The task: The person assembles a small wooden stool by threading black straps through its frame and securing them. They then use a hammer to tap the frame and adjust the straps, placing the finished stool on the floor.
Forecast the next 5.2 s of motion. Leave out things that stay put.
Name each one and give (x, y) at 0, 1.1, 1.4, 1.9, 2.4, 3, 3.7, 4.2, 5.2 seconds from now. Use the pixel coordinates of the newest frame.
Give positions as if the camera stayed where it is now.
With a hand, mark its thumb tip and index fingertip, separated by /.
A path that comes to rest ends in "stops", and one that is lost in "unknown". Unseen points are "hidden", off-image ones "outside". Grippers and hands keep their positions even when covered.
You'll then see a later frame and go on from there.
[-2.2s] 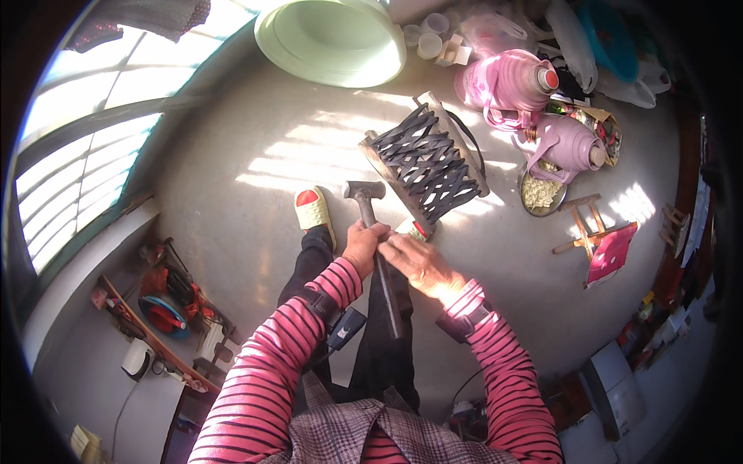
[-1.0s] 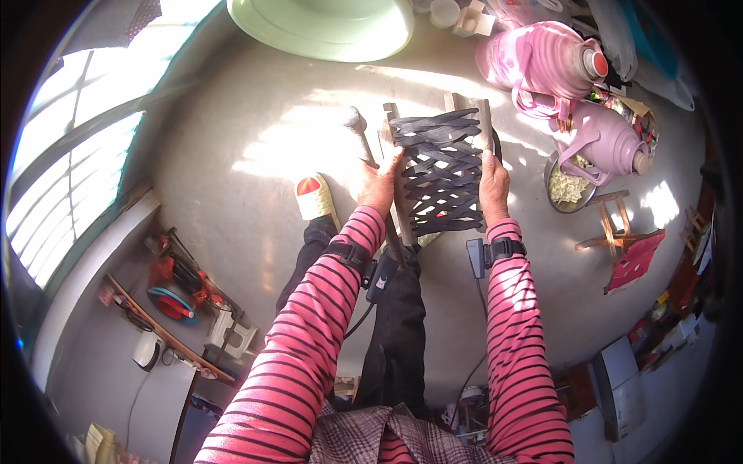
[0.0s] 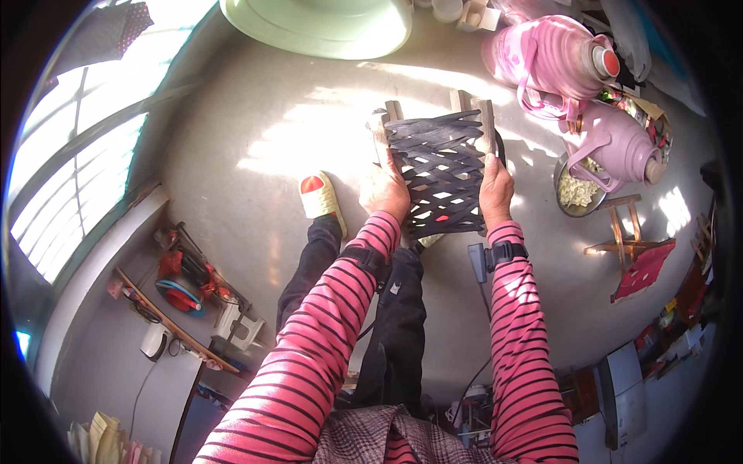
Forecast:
hammer: (383, 165) (389, 163) (384, 171) (321, 223) (269, 329) (252, 369) (197, 379) (147, 360) (124, 304)
left hand: (398, 165)/(382, 158) (399, 157)/(381, 160) (397, 152)/(381, 157) (339, 194)/(337, 201) (339, 254)/(339, 261) (339, 304)/(341, 304) (276, 298)/(283, 302) (162, 310)/(152, 310) (176, 305)/(159, 304)
right hand: (491, 155)/(482, 159) (489, 154)/(480, 158) (491, 150)/(484, 154) (454, 213)/(459, 207) (325, 328)/(329, 324) (318, 336)/(325, 333) (302, 331)/(306, 338) (230, 307)/(234, 309) (172, 250)/(176, 250)

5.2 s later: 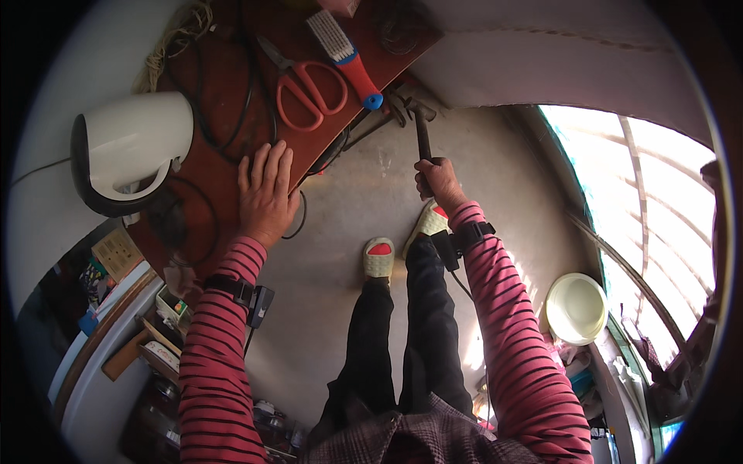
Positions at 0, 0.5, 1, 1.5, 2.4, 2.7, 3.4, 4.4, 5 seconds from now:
hammer: (424, 144) (407, 106) (412, 121) (386, 140) (380, 130) (378, 127) hidden hidden hidden
left hand: (293, 187)/(290, 148) (292, 193)/(290, 153) (294, 195)/(291, 155) (296, 204)/(287, 160) (294, 202)/(291, 158) (290, 190)/(284, 151) (271, 182)/(272, 123) (297, 329)/(290, 309) (386, 315)/(384, 296)
right hand: (417, 164)/(418, 173) (403, 127)/(401, 136) (407, 166)/(414, 169) (381, 170)/(396, 171) (390, 176)/(394, 168) (434, 234)/(438, 228) (412, 384)/(415, 380) (371, 407)/(370, 405) (368, 396)/(367, 393)

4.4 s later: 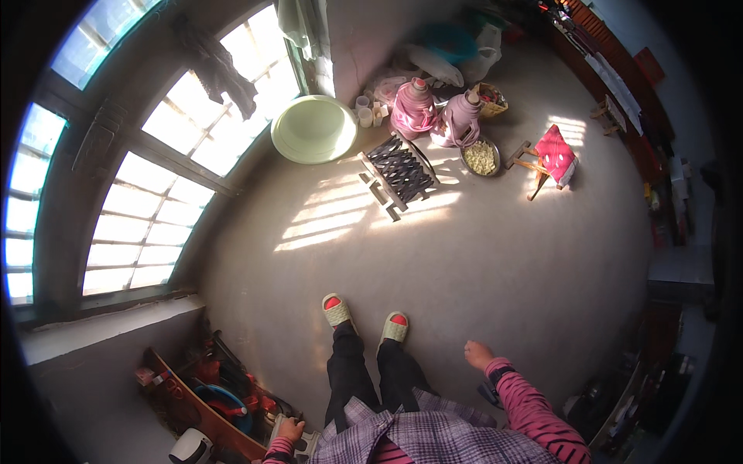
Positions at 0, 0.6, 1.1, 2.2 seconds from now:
left hand: (304, 421)/(297, 420) (269, 369)/(262, 367) (323, 349)/(314, 346) (368, 301)/(356, 303)
right hand: (465, 351)/(466, 350) (445, 357)/(445, 356) (481, 340)/(480, 341) (503, 303)/(502, 303)

